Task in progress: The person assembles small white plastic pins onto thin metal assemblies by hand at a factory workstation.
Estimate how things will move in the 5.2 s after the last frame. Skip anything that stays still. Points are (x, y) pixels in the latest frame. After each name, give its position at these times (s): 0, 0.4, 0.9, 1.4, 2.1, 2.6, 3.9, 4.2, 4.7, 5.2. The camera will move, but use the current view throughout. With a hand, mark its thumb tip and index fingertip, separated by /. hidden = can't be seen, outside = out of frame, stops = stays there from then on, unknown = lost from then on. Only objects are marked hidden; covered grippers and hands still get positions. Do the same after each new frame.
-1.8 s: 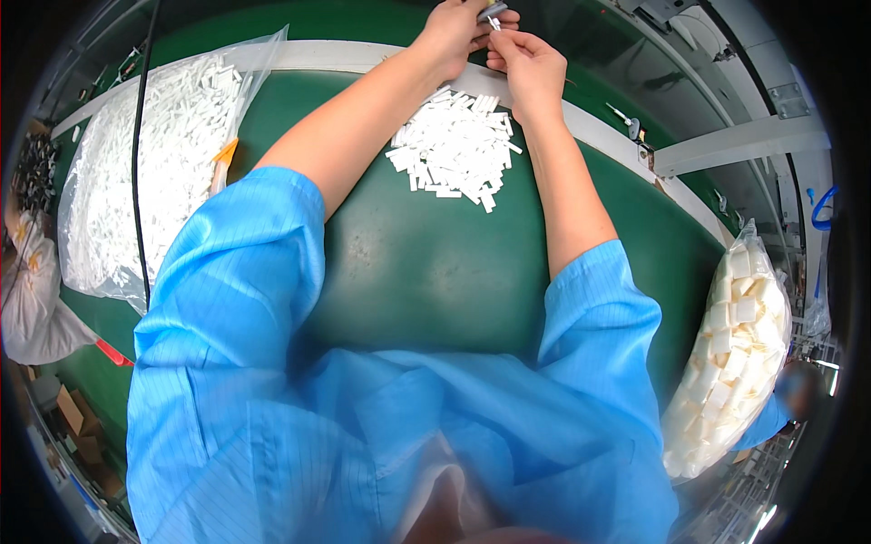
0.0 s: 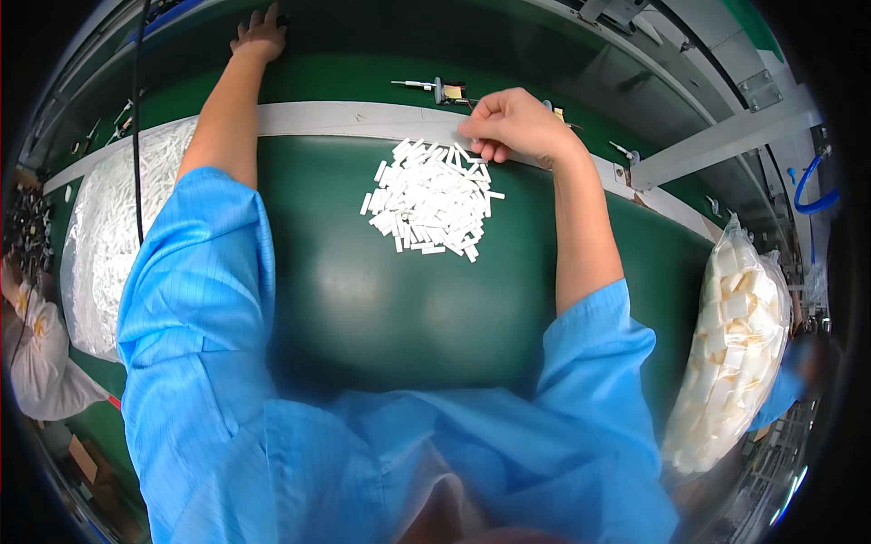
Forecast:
metal assembly with thin shaft: (282, 20) (328, 13) (438, 36) (437, 41) (477, 60) (484, 63) (467, 88) stops
metal assembly with thin shaft: hidden hidden hidden hidden hidden hidden (159, 108) (166, 103) (176, 96) (395, 27)
small white plastic pin: (463, 126) (466, 97) (456, 90) (453, 93) (478, 74) (482, 75) (431, 74) stops
small white plastic pin: hidden hidden hidden hidden hidden hidden (450, 115) (455, 103) (445, 97) (445, 94)
left hand: (281, 28)/outside (329, 19)/(323, 11) (427, 18)/(442, 26) (425, 24)/(441, 31) (462, 42)/(474, 49) (462, 42)/(476, 46) (262, 19)/(263, 11) (178, 92)/(179, 81) (179, 100)/(175, 91) (403, 0)/(405, 10)
right hand: (460, 132)/(475, 138) (465, 103)/(462, 102) (448, 99)/(449, 98) (447, 101)/(447, 100) (467, 84)/(467, 83) (472, 83)/(477, 78) (457, 121)/(454, 109) (454, 107)/(454, 106) (437, 101)/(437, 97) (438, 97)/(436, 94)

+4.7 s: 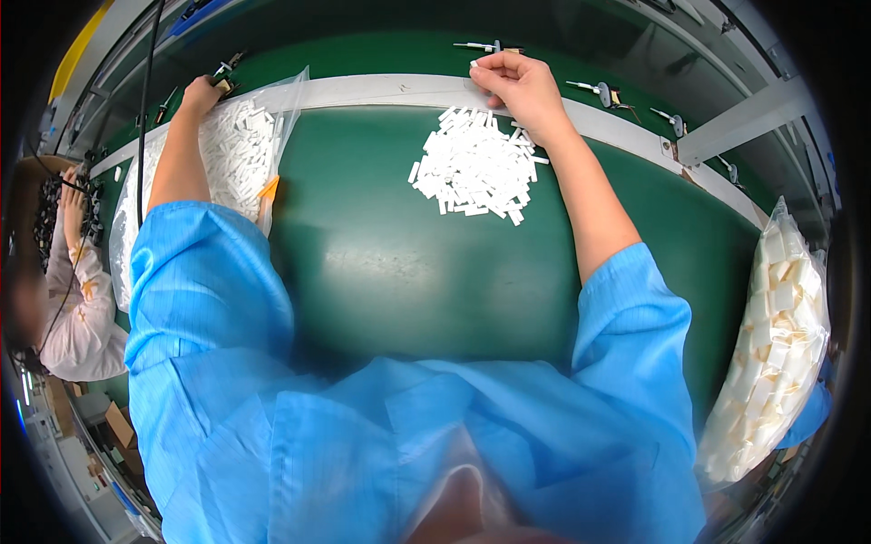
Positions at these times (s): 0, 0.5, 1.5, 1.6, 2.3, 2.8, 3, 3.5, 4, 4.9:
metal assembly with thin shaft: (219, 86) (415, 3) (455, 21) (473, 26) (505, 32) (479, 58) stops
metal assembly with thin shaft: (229, 64) (229, 64) (229, 64) (229, 64) (229, 64) (229, 64) (229, 64) (288, 40) (440, 9) (483, 34)
small white plastic pin: (474, 64) (473, 61) (470, 57) (485, 52) (506, 47) (470, 50) (451, 53) (451, 53) hidden hidden
small white plastic pin: hidden hidden hidden hidden hidden hidden hidden (491, 82) (484, 59) (492, 49)
left hand: (223, 90)/(217, 82) outside (458, 9)/(473, 13) (464, 10)/(480, 16) (493, 16)/(507, 24) (483, 45)/(471, 44) (415, 3)/(416, 1) (290, 40)/(278, 38) outside/(441, 0) (477, 12)/(492, 19)
right hand: (472, 73)/(472, 69) (472, 69)/(471, 67) (480, 64)/(479, 67) (483, 61)/(482, 64) (502, 59)/(507, 53) (525, 120)/(527, 107) (522, 115)/(530, 104) (502, 92)/(498, 85) (482, 68)/(484, 69) (492, 60)/(493, 60)

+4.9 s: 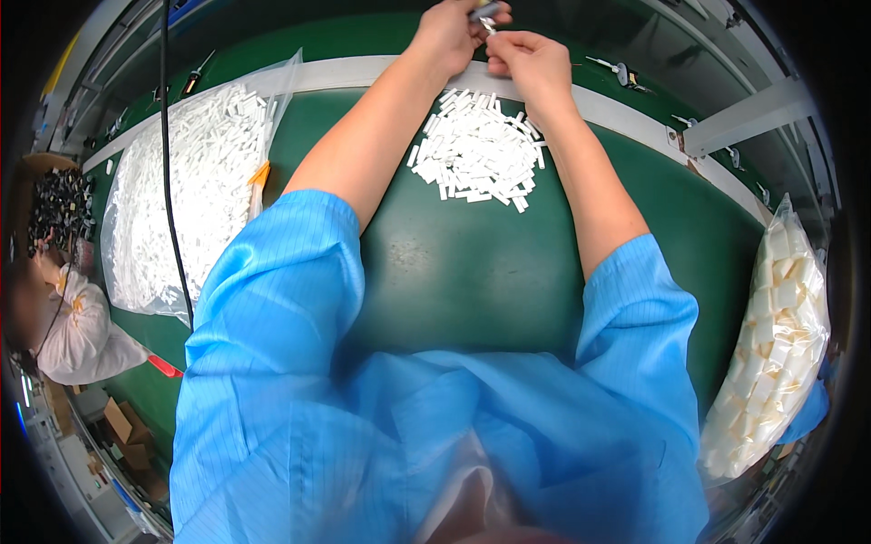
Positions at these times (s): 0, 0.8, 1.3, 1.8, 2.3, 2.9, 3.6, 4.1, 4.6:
metal assembly with thin shaft: (483, 11) (498, 10) (473, 43) (597, 70) stops
metal assembly with thin shaft: (195, 78) (195, 78) (195, 78) (227, 51) (373, 11) (384, 0) outside (466, 2) (518, 11)
small white plastic pin: (490, 30) hidden hidden (467, 29) (467, 29) hidden hidden hidden hidden
small white plastic pin: hidden hidden (522, 123) (496, 73) (487, 45) (483, 44) (483, 42) (482, 42) (519, 26)
left hand: outside/(490, 0) outside (477, 10)/(475, 11) (230, 49)/(220, 43) (386, 23)/outside outside/(346, 3) outside outside outside/(515, 1)
right hand: (490, 41)/(490, 42) (503, 39)/(512, 37) (533, 132)/(549, 130) (505, 86)/(508, 78) (481, 55)/(482, 51) (474, 54)/(476, 51) (477, 51)/(479, 51) (480, 53)/(481, 52) (516, 36)/(523, 36)

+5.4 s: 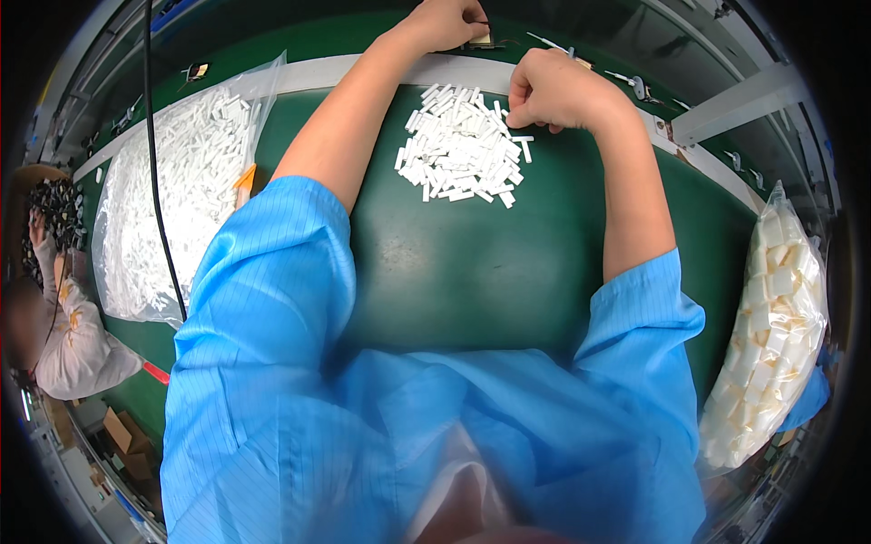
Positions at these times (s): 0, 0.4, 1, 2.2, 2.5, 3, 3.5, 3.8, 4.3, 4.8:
metal assembly with thin shaft: (479, 35) (639, 88) stops
metal assembly with thin shaft: (197, 71) (197, 71) (206, 62) (452, 3) (510, 8) (512, 11) (473, 32) (529, 43) stops
metal assembly with thin shaft: hidden hidden hidden hidden hidden hidden hidden hidden (144, 107) (166, 87)
small white plastic pin: (506, 114) (507, 99) (472, 63) (478, 41) (514, 21) (511, 23) (513, 31) (514, 35) (515, 42) (515, 42)
small white plastic pin: hidden hidden hidden hidden hidden hidden hidden (497, 100) (464, 50) (454, 61)
left hand: (483, 29)/(479, 24) outside (202, 72)/(213, 58) outside outside outside/(515, 6) (481, 28)/(475, 22) (479, 2)/outside outside (200, 43)/(190, 43)
right hand: (520, 122)/(533, 116) (517, 109)/(523, 100) (476, 65)/(478, 59) (471, 49)/(472, 50) (513, 31)/(510, 33) (506, 33)/(515, 32) (503, 106)/(520, 110) (519, 96)/(513, 81) (463, 59)/(461, 51) (454, 72)/(455, 60)

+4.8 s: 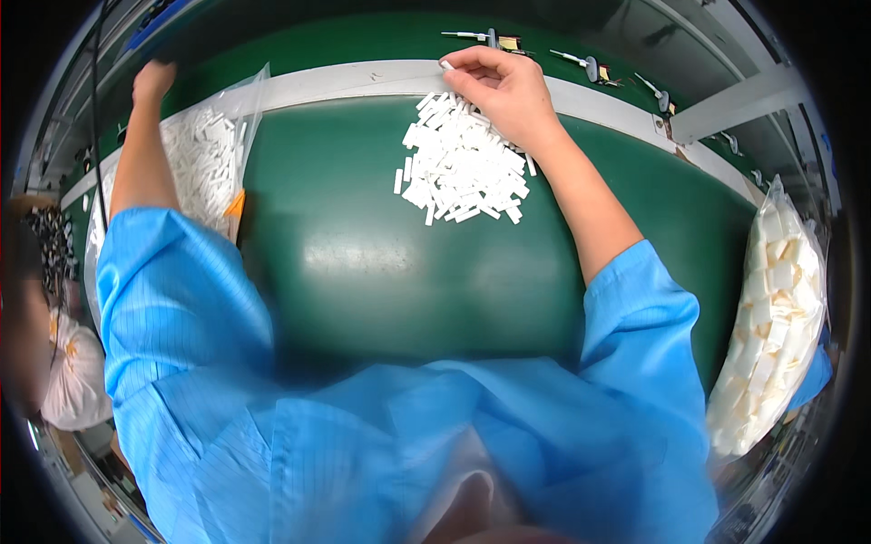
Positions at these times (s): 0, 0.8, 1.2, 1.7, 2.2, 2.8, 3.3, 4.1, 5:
metal assembly with thin shaft: (142, 111) (181, 77) (237, 28) (296, 25) outside outside outside outside outside
small white plastic pin: (446, 65) (449, 64) (447, 63) (440, 52) (450, 38) (459, 48) (458, 43) (490, 18) hidden
left hand: (173, 60)/(163, 61) (197, 71)/(192, 69) (254, 33)/(256, 20) (302, 3)/(280, 9) outside outside outside outside outside
right hand: (448, 77)/(447, 64) (449, 74)/(449, 65) (448, 71)/(445, 63) (443, 62)/(439, 53) (447, 49)/(447, 40) (455, 57)/(456, 58) (456, 51)/(455, 55) (493, 31)/(491, 33) (489, 52)/(493, 43)

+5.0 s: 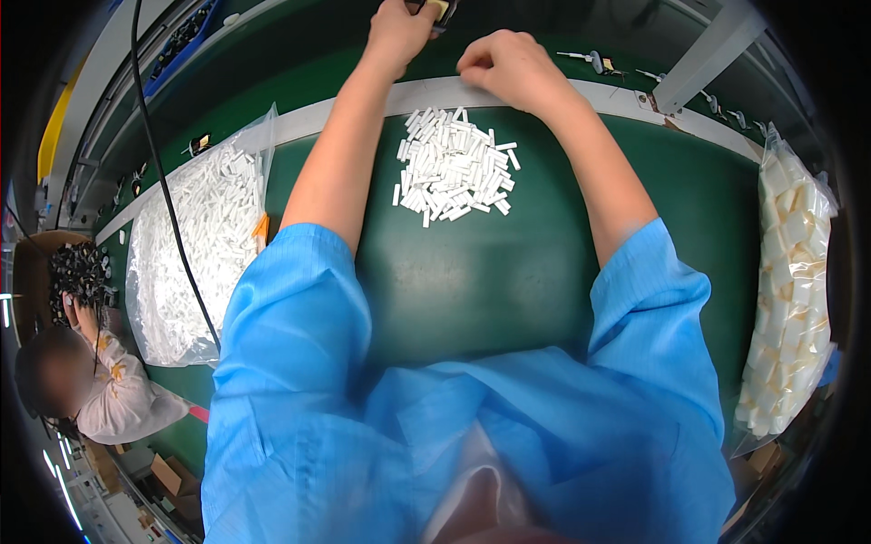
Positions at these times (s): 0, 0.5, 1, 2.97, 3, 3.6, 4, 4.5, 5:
metal assembly with thin shaft: (437, 10) (550, 47) stops
metal assembly with thin shaft: (200, 144) (200, 144) (213, 118) (461, 20) (461, 20) (461, 43) (493, 44) stops
small white plastic pin: hidden hidden (447, 88) (471, 33) (470, 33) (468, 37) (467, 40) stops
left hand: (432, 2)/outside (437, 20)/(436, 13) (209, 128)/(218, 110) (454, 8)/(468, 13) (455, 8)/(469, 12) (447, 39)/(448, 29) (446, 31)/(444, 19) (391, 78)/(396, 68) (407, 101)/(397, 75)
right hand: (466, 64)/(470, 54) (481, 105)/(475, 101) (471, 86)/(461, 82) (470, 45)/(478, 37) (469, 46)/(477, 36) (470, 101)/(473, 99) (493, 108)/(495, 101) (434, 92)/(435, 86) (459, 82)/(459, 82)

